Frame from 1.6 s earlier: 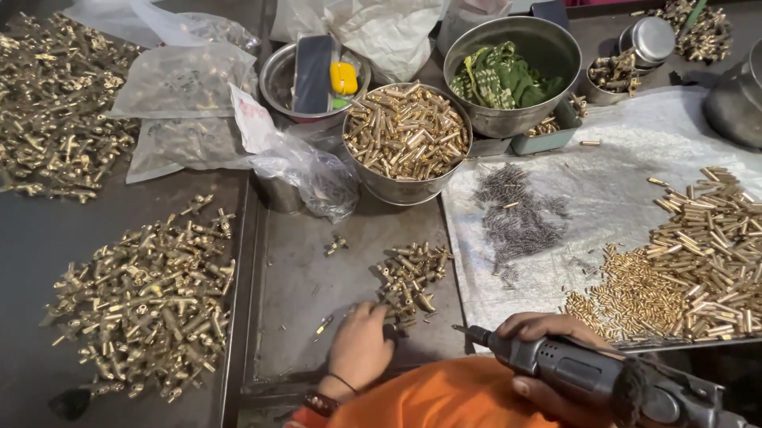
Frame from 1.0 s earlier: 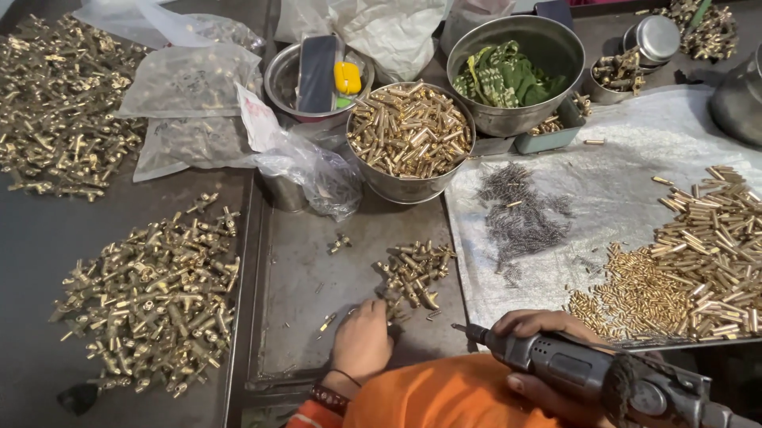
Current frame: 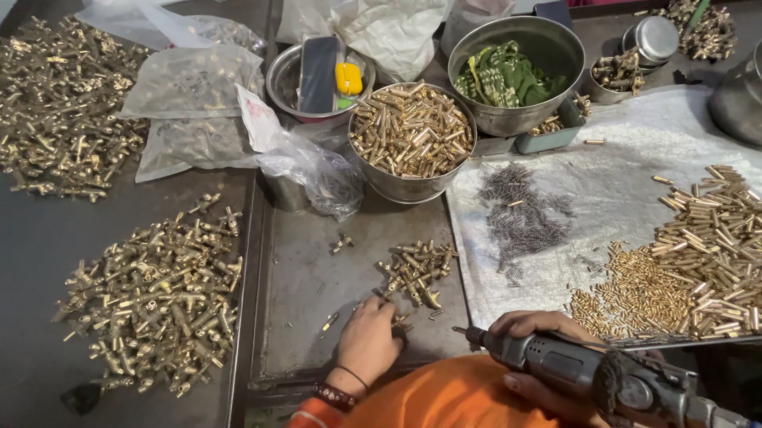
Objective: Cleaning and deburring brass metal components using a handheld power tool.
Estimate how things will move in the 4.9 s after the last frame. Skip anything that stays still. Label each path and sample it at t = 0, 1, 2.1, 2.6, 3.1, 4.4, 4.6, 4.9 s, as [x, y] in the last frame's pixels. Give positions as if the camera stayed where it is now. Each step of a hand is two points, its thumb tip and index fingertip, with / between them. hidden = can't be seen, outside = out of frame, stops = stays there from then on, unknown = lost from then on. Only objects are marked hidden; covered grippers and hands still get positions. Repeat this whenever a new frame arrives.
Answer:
grey handheld rotary power tool: [599, 377] [593, 379] [617, 361] [605, 367] [600, 370] stops
small brass fittings: [396, 320] [376, 318] [426, 315] stops
left hand: [393, 339]/[392, 312] [375, 293]/[382, 291] [430, 286]/[452, 304] [428, 285]/[450, 301] [427, 288]/[450, 302] [431, 288]/[449, 305] stops
right hand: [505, 378]/[514, 333] [501, 380]/[507, 335] [556, 376]/[553, 313] [535, 386]/[528, 324] [529, 386]/[525, 325] [524, 385]/[524, 329] [525, 389]/[523, 331] [533, 388]/[529, 332]

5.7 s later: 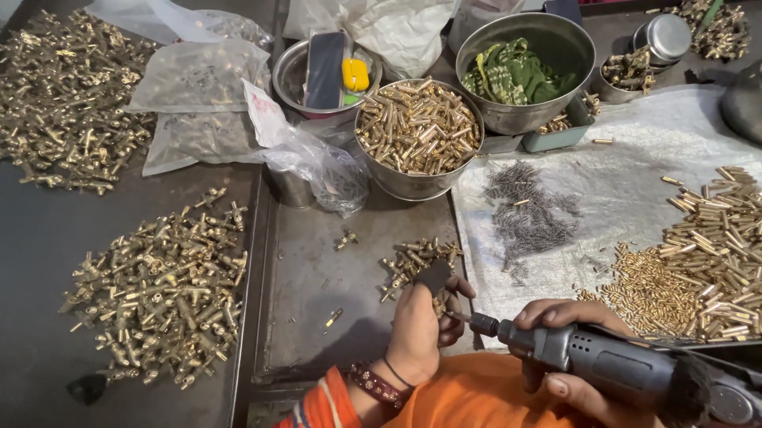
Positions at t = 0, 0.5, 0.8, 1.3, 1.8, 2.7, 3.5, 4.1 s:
grey handheld rotary power tool: [619, 363] [628, 343] [627, 345] [630, 339] [601, 362] [610, 360] [608, 321] [611, 322]
left hand: [437, 272]/[464, 295] [439, 270]/[465, 284] [438, 276]/[462, 287] [254, 257]/[240, 244] [387, 303]/[389, 284] [440, 288]/[452, 300] [436, 282]/[463, 290] [441, 297]/[466, 296]
right hand: [550, 380]/[548, 322] [574, 360]/[565, 304] [571, 360]/[559, 307] [563, 349]/[568, 306] [528, 373]/[531, 329] [539, 370]/[544, 317] [573, 325]/[552, 294] [568, 333]/[547, 297]

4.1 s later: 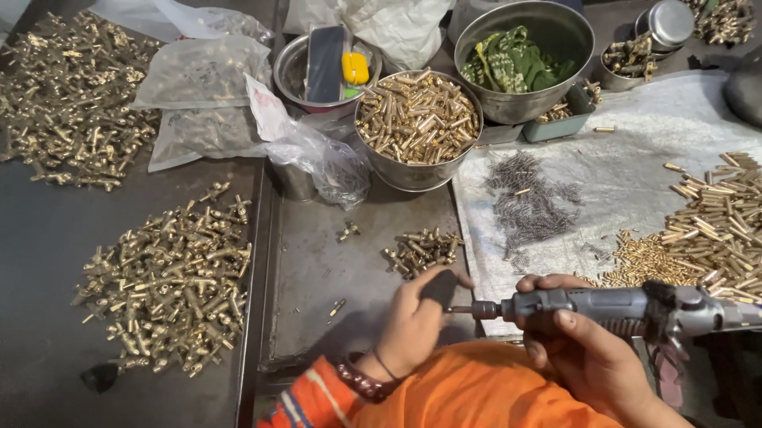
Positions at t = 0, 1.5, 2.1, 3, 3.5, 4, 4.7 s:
grey handheld rotary power tool: [610, 309] [601, 340] [617, 350] [592, 384] [587, 379] [594, 369] [617, 354]
small brass fittings: hidden [418, 300] [443, 291] [454, 288] [449, 299] hidden hidden
small brass fittings: hidden [380, 262] [380, 262] [380, 262] [380, 262] [401, 276] [437, 299]
left hand: [439, 286]/[465, 286] [420, 270]/[429, 269] [448, 262]/[462, 286] [460, 266]/[475, 286] [450, 270]/[466, 290] [389, 284]/[388, 252] [446, 275]/[463, 300]
right hand: [567, 320]/[546, 285] [529, 350]/[535, 303] [553, 364]/[552, 309] [566, 386]/[535, 363] [536, 385]/[525, 352] [525, 374]/[532, 323] [547, 370]/[549, 315]

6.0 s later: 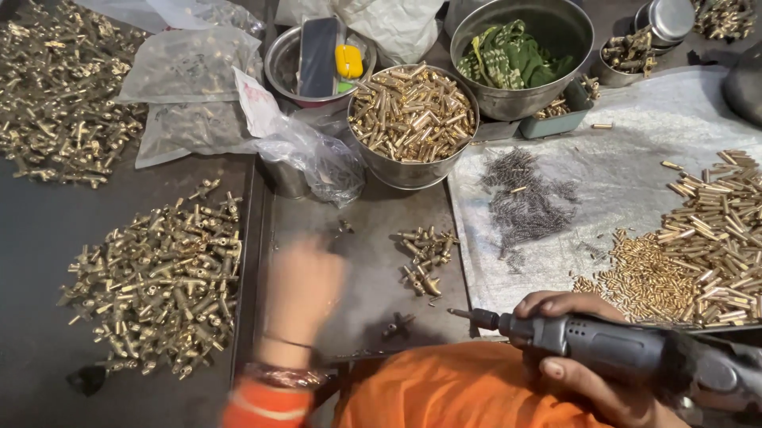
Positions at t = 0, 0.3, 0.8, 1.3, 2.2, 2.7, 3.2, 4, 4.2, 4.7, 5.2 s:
grey handheld rotary power tool: [613, 348] [598, 354] [607, 357] [591, 357] [628, 373] [627, 371] [621, 372] [560, 360] [537, 354] [510, 328] [508, 324]
small brass fittings: hidden hidden [401, 259] [416, 286] [452, 289] [452, 290] [450, 300] hidden hidden hidden hidden
small brass fittings: hidden hidden hidden [394, 229] [394, 229] [394, 229] [394, 229] [390, 221] [404, 214] [399, 276] [386, 261]
left hand: [328, 256]/[323, 255] [366, 247]/[369, 218] [388, 260]/[396, 252] [420, 259]/[424, 267] [457, 252]/[477, 287] [450, 258]/[476, 282] [443, 270]/[465, 277] [394, 235]/[381, 222] [400, 229]/[400, 211] [404, 255]/[408, 272] [393, 227]/[407, 258]
right hand: [547, 365]/[544, 313] [528, 369]/[531, 318] [532, 369]/[539, 323] [519, 368]/[527, 320] [554, 378]/[559, 326] [555, 378]/[561, 323] [544, 378]/[549, 328] [492, 363]/[507, 317] [472, 354]/[488, 309] [450, 330]/[468, 282] [455, 332]/[473, 282]

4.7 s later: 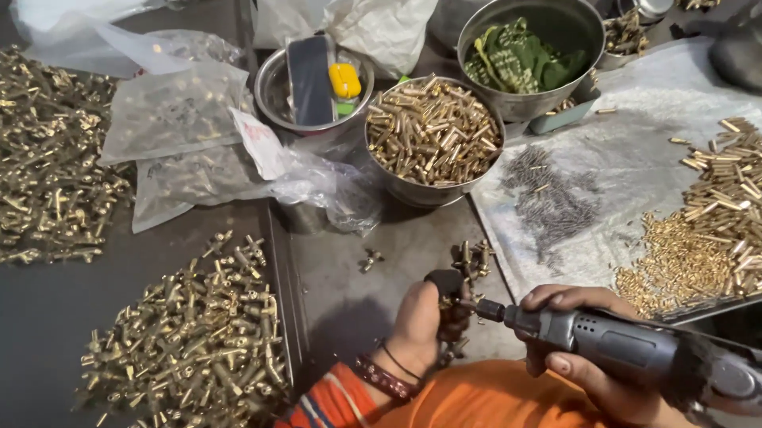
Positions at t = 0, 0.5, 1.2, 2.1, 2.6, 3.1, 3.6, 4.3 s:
grey handheld rotary power tool: [621, 345] [619, 342] [624, 361] [600, 373] [611, 371] [612, 360] [610, 375] [574, 408]
small brass fittings: hidden hidden hidden hidden [402, 274] [441, 306] [448, 306] [456, 310]
left hand: [447, 280]/[458, 298] [438, 257]/[463, 286] [451, 270]/[473, 284] [431, 285]/[424, 270] [399, 261]/[411, 250] [443, 276]/[457, 303] [442, 270]/[465, 297] [452, 282]/[469, 300]
right hand: [550, 360]/[555, 305] [560, 362]/[559, 303] [558, 378]/[556, 325] [530, 393]/[529, 340] [539, 383]/[540, 332] [547, 377]/[541, 321] [542, 389]/[543, 332] [536, 421]/[505, 397]

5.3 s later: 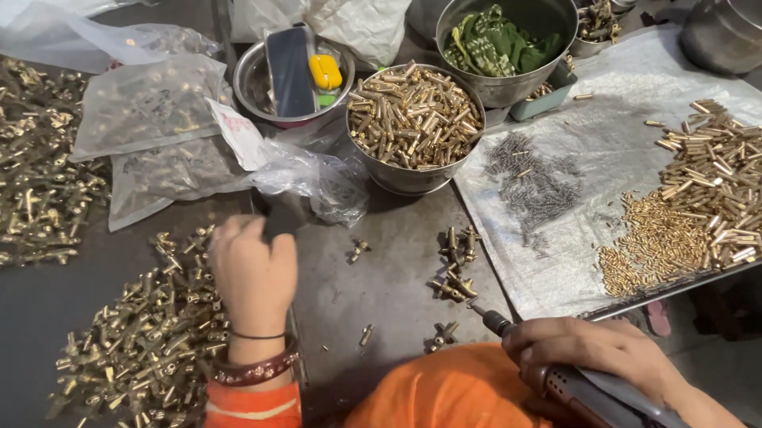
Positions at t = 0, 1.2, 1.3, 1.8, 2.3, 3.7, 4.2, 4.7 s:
grey handheld rotary power tool: [583, 394] [575, 379] [575, 379] [578, 380] [578, 378] [604, 364] [622, 357] [622, 349]
small brass fittings: [452, 287] [447, 300] [450, 299] [460, 306] [459, 305] [450, 291] [448, 294] [451, 298]
left hand: [281, 230]/[273, 226] [449, 284]/[461, 282] [455, 276]/[463, 294] [465, 280]/[473, 304] [462, 288]/[475, 304] [447, 259]/[472, 292] [448, 270]/[470, 281] [451, 271]/[476, 279]
right hand: [546, 401]/[529, 366] [544, 380]/[527, 351] [547, 379]/[531, 352] [547, 379]/[528, 350] [528, 396]/[527, 353] [536, 377]/[544, 328] [555, 375]/[554, 321] [560, 371]/[559, 314]

